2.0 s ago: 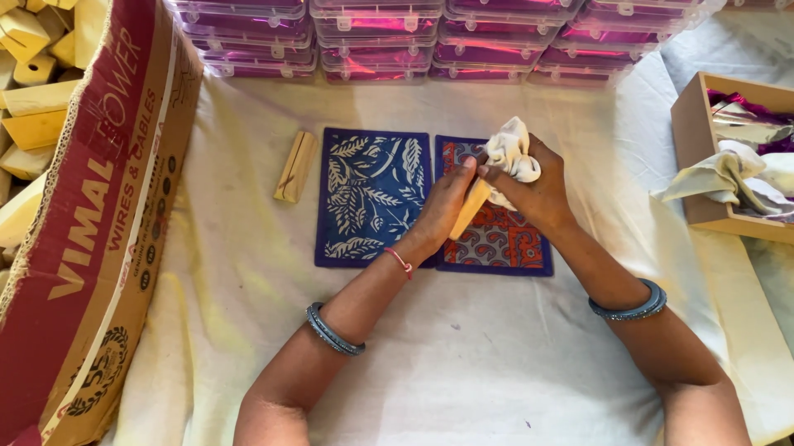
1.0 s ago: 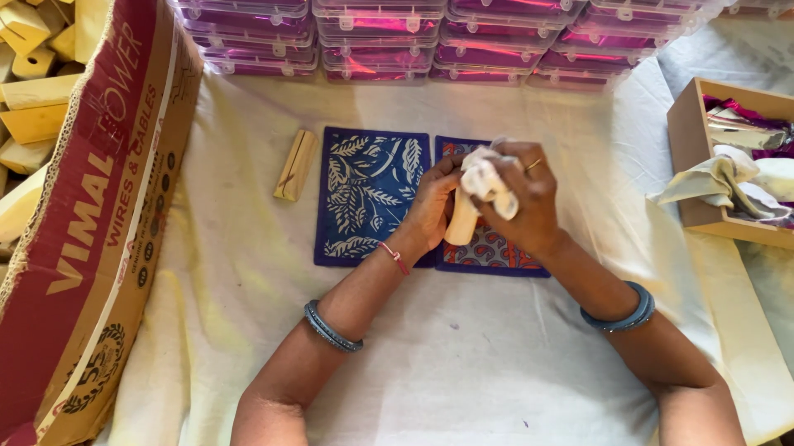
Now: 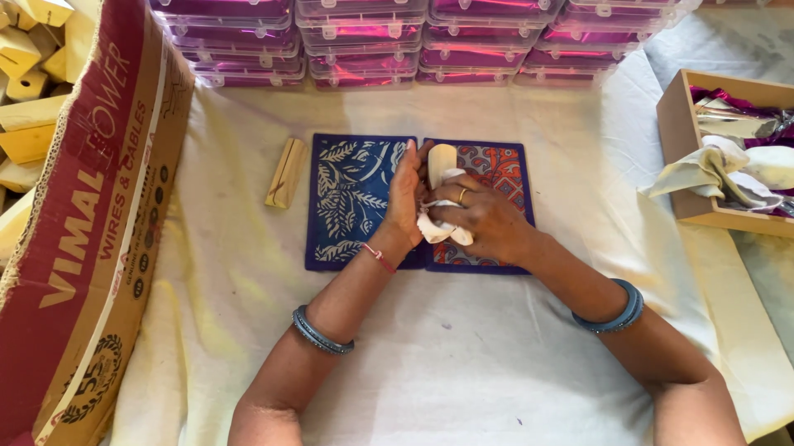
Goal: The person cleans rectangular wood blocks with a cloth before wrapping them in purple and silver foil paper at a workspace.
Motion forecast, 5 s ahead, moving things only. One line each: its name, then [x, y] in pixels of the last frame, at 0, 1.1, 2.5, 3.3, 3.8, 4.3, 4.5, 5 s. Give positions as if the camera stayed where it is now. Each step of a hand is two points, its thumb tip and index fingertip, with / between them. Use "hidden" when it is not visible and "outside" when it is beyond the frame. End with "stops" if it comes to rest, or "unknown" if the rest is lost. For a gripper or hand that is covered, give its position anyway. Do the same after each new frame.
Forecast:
smooth rounded wood block: [442, 173] [442, 203] [461, 163] [454, 192] [450, 209] [450, 210] [470, 160] [450, 210]
white wiping cloth: [443, 221] [452, 191] [445, 213] [466, 192] [471, 189] [467, 194] [452, 218] [471, 185]
left hand: [408, 143]/[438, 141] [421, 144]/[452, 136] [434, 149]/[468, 145] [442, 154]/[475, 167] [445, 155]/[478, 168] [447, 157]/[477, 173] [435, 158]/[468, 168] [431, 154]/[471, 158]
right hand: [447, 239]/[432, 215] [447, 213]/[442, 173] [445, 223]/[443, 190] [460, 208]/[463, 180] [462, 199]/[466, 176] [458, 203]/[459, 178] [449, 229]/[449, 204] [465, 200]/[469, 174]

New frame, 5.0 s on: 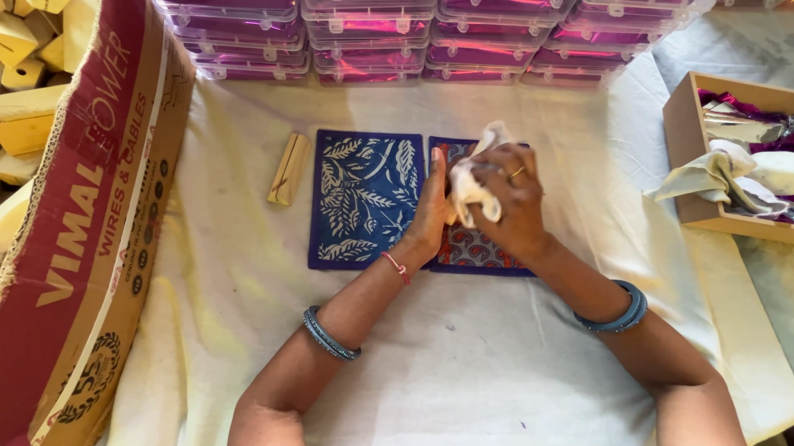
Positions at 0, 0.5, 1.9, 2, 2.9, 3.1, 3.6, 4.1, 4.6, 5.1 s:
smooth rounded wood block: [453, 208] [452, 207] [438, 164] [438, 164] [463, 203] [467, 207] [455, 194] [464, 207] [462, 197] [452, 165]
white wiping cloth: [474, 183] [475, 187] [448, 214] [447, 214] [494, 175] [492, 173] [467, 190] [501, 166] [498, 160] [451, 214]
left hand: [434, 152]/[474, 156] [440, 155]/[477, 166] [422, 146]/[439, 157] [415, 144]/[439, 158] [456, 156]/[479, 175] [462, 163]/[469, 162] [440, 152]/[474, 164] [481, 173]/[488, 186] [457, 159]/[474, 177] [433, 151]/[460, 160]
right hand: [468, 198]/[473, 172] [468, 201]/[467, 176] [447, 223]/[454, 199] [446, 223]/[452, 197] [478, 174]/[480, 147] [479, 170]/[488, 147] [465, 199]/[473, 170] [492, 168]/[490, 153] [489, 156]/[496, 138] [450, 220]/[452, 194]

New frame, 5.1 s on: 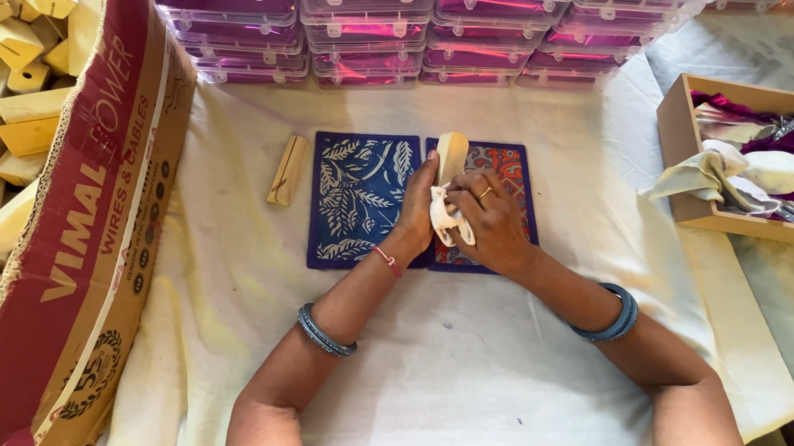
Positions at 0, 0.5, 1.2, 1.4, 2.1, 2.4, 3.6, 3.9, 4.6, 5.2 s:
smooth rounded wood block: [450, 167] [456, 202] [455, 170] [458, 170] [462, 172] [456, 191] [452, 206] [463, 207] [439, 159] [458, 204]
white wiping cloth: [449, 216] [479, 175] [450, 208] [454, 210] [454, 213] [463, 201] [467, 187] [497, 162] [451, 203] [490, 166]
left hand: [432, 153]/[459, 162] [454, 161]/[474, 172] [438, 156]/[463, 165] [443, 158]/[465, 172] [446, 160]/[466, 175] [451, 165]/[468, 178] [440, 159]/[464, 193] [467, 168]/[476, 192] [426, 150]/[439, 155] [457, 162]/[476, 171]
right hand: [448, 222]/[450, 196] [479, 184]/[486, 159] [449, 217]/[452, 188] [451, 220]/[455, 191] [450, 220]/[456, 195] [457, 211]/[467, 186] [458, 200]/[468, 162] [486, 165]/[495, 142] [443, 207]/[459, 154] [484, 163]/[499, 131]

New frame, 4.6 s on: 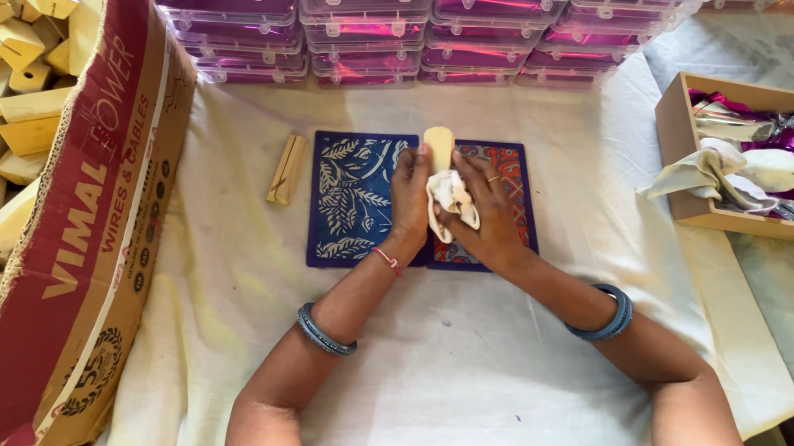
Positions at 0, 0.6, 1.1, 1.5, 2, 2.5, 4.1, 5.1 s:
smooth rounded wood block: [438, 159] [457, 204] [455, 210] [463, 200] [427, 159] [336, 117] [322, 172] [322, 172]
white wiping cloth: [450, 202] [490, 165] [484, 176] [507, 161] [443, 205] [458, 189] [463, 195] [472, 195]
left hand: [425, 149]/[439, 154] [456, 161]/[475, 170] [453, 161]/[477, 180] [476, 172]/[489, 183] [420, 145]/[439, 147] [358, 116]/[341, 120] [423, 250]/[419, 210] unknown
right hand: [442, 207]/[459, 153] [484, 162]/[498, 130] [457, 183]/[471, 146] [494, 148]/[495, 140] [427, 215]/[439, 165] [442, 195]/[461, 145] [449, 197]/[460, 162] [457, 195]/[468, 164]

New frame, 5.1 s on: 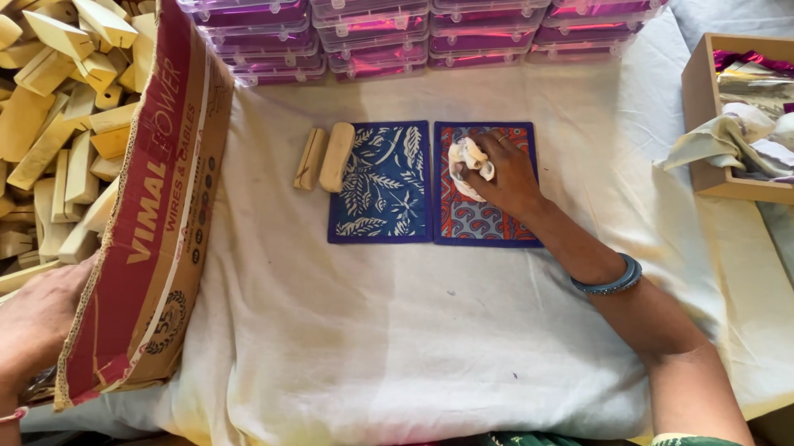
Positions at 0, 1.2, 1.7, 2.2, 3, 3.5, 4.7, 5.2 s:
white wiping cloth: [470, 166] [471, 166] [465, 163] [570, 139] [645, 177] stops
purple and silver foil sheet: hidden [64, 347] outside [372, 178] [401, 205] [400, 192] [427, 188] [432, 165]
right hand: [459, 167]/[471, 136] [455, 168]/[468, 149] [451, 165]/[465, 143] [555, 151]/[572, 128] [471, 182]/[470, 161] [486, 174]/[481, 154] [505, 179]/[504, 174] [502, 160]/[492, 150]

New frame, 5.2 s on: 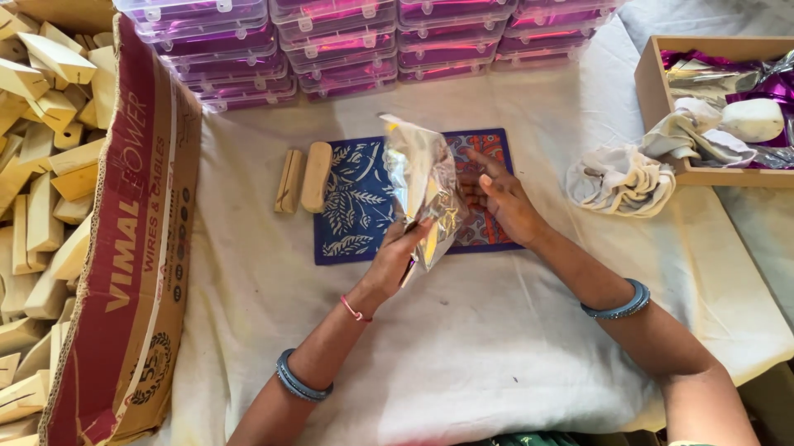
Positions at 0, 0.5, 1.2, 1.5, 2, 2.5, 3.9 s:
purple and silver foil sheet: [421, 192] [423, 193] [421, 203] [429, 214] [438, 201] [436, 212] [422, 185]
left hand: [430, 223]/[441, 211] [410, 213]/[427, 198] [420, 219]/[439, 209] [423, 222]/[441, 211] [399, 201]/[410, 197] [408, 207]/[402, 170] [433, 214]/[422, 180]
right hand: [486, 178]/[474, 167] [481, 177]/[454, 170] [476, 191]/[444, 177] [476, 202]/[455, 164] [465, 204]/[464, 160] [459, 213]/[458, 168] [337, 204]/[312, 188]

